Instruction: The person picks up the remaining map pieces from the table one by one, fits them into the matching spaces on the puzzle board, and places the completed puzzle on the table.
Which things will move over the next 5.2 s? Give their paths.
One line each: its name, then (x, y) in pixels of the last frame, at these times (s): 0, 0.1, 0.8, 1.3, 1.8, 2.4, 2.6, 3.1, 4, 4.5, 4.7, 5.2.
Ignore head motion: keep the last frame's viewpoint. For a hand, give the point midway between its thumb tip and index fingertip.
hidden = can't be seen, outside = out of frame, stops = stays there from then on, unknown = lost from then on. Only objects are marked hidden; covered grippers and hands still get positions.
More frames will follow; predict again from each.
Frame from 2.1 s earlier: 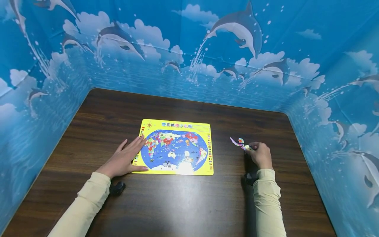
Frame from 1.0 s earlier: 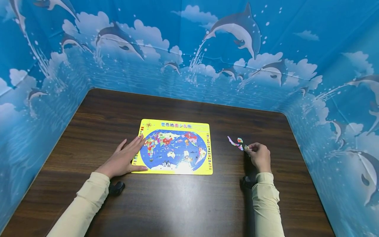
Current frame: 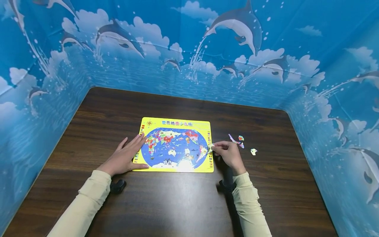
small yellow-green map piece: (211, 146) (208, 147) (205, 149) stops
long thin purple map piece: (233, 140) (233, 140) (233, 140) (233, 140) (233, 140) (233, 140) (233, 140) (233, 140) (230, 140) (229, 140) (231, 141) (232, 148)
right hand: (209, 147) (205, 147) (203, 149) (199, 150) (199, 151) (200, 148) (200, 147) (201, 149) (227, 141) (227, 141) (228, 140) (230, 146)

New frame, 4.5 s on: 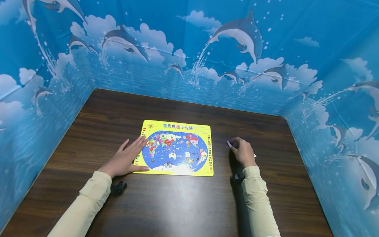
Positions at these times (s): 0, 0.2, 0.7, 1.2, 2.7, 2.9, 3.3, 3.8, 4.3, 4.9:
long thin purple map piece: (230, 144) (232, 145) (232, 152) (232, 161) (204, 156) (202, 156) stops
right hand: (227, 145) (228, 144) (230, 150) (231, 159) (204, 151) (202, 152) (200, 154) (199, 155) (196, 154) (196, 153)

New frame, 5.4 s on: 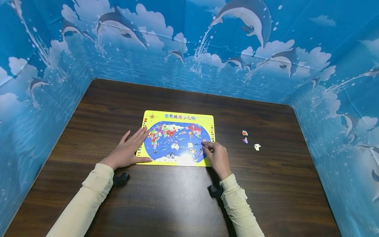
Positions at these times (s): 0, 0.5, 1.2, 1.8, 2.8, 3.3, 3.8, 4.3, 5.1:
red and green map piece: (245, 133) (245, 133) (245, 133) (245, 133) (245, 133) (245, 134) (244, 134) (228, 132) (192, 133)
right hand: (198, 145) (198, 148) (199, 148) (198, 148) (241, 132) (243, 134) (240, 135) (224, 130) (190, 134)

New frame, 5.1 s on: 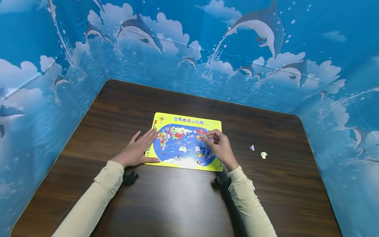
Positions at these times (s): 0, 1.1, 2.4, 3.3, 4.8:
red and green map piece: (202, 136) (173, 138) (163, 142) (168, 136) hidden
right hand: (199, 137) (169, 140) (157, 145) (169, 141) (249, 148)

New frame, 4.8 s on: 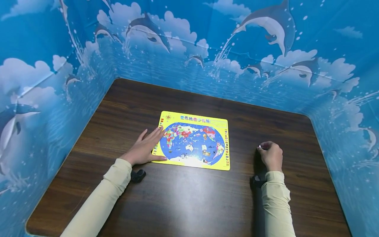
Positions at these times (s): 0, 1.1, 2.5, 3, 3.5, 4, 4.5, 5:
small pink and purple map piece: (260, 147) (185, 135) (168, 143) stops
right hand: (256, 148) (182, 137) (163, 146) (162, 148) (163, 147) stops

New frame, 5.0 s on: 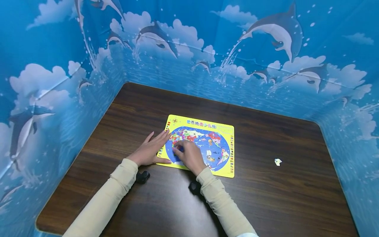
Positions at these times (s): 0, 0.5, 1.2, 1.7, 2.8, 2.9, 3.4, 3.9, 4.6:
cream-white map piece: (278, 162) (278, 162) (278, 162) (278, 160) (276, 160) (274, 160) (267, 155) (257, 151) (238, 147)
right hand: (170, 147) (198, 140) (243, 142) (274, 158) (270, 159) (269, 159) (263, 153) (254, 150) (235, 147)

